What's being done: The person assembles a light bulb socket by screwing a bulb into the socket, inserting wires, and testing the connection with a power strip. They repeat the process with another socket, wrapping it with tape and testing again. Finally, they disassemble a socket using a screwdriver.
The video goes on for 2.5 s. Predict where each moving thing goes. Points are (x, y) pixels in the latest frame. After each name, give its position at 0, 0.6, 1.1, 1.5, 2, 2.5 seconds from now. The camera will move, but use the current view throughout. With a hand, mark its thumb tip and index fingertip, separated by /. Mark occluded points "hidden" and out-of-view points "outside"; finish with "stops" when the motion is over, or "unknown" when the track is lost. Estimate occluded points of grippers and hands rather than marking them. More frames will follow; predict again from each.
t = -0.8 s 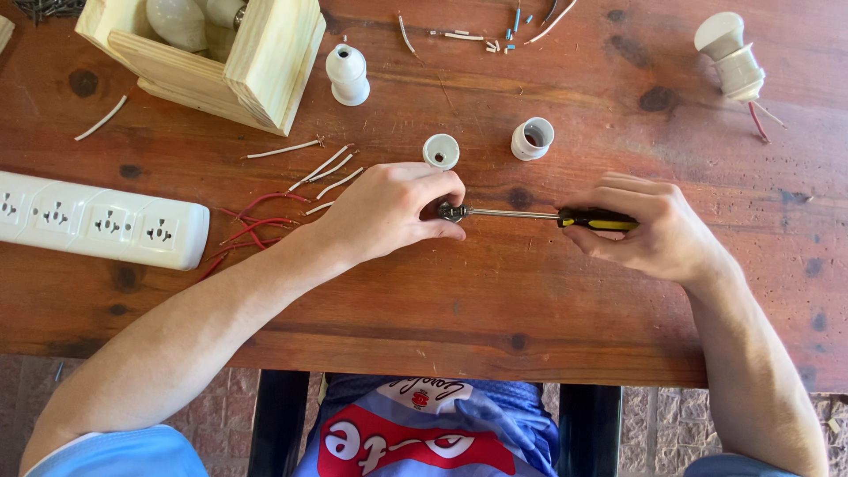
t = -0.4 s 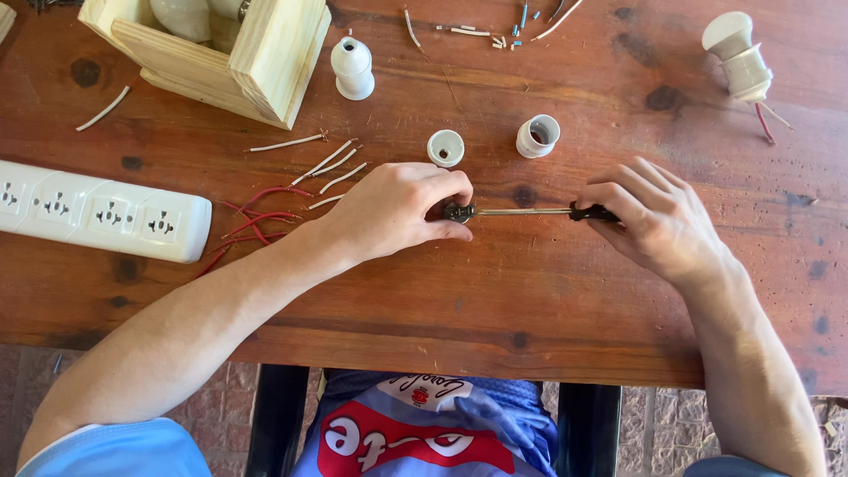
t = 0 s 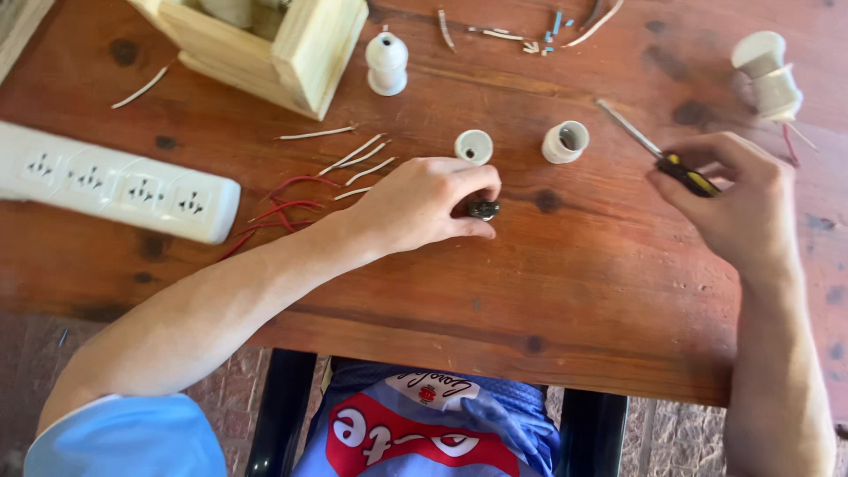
screwdriver with black and yellow handle: (660, 155) (652, 171) stops
left hand: (493, 241)/(479, 204) (464, 115)/(407, 124) (405, 146)/(363, 143) (380, 141)/(342, 130) (373, 135)/(347, 133) (376, 132)/(351, 130)
right hand: (650, 171)/(668, 154) (649, 190)/(655, 173) (644, 188)/(653, 164) stops

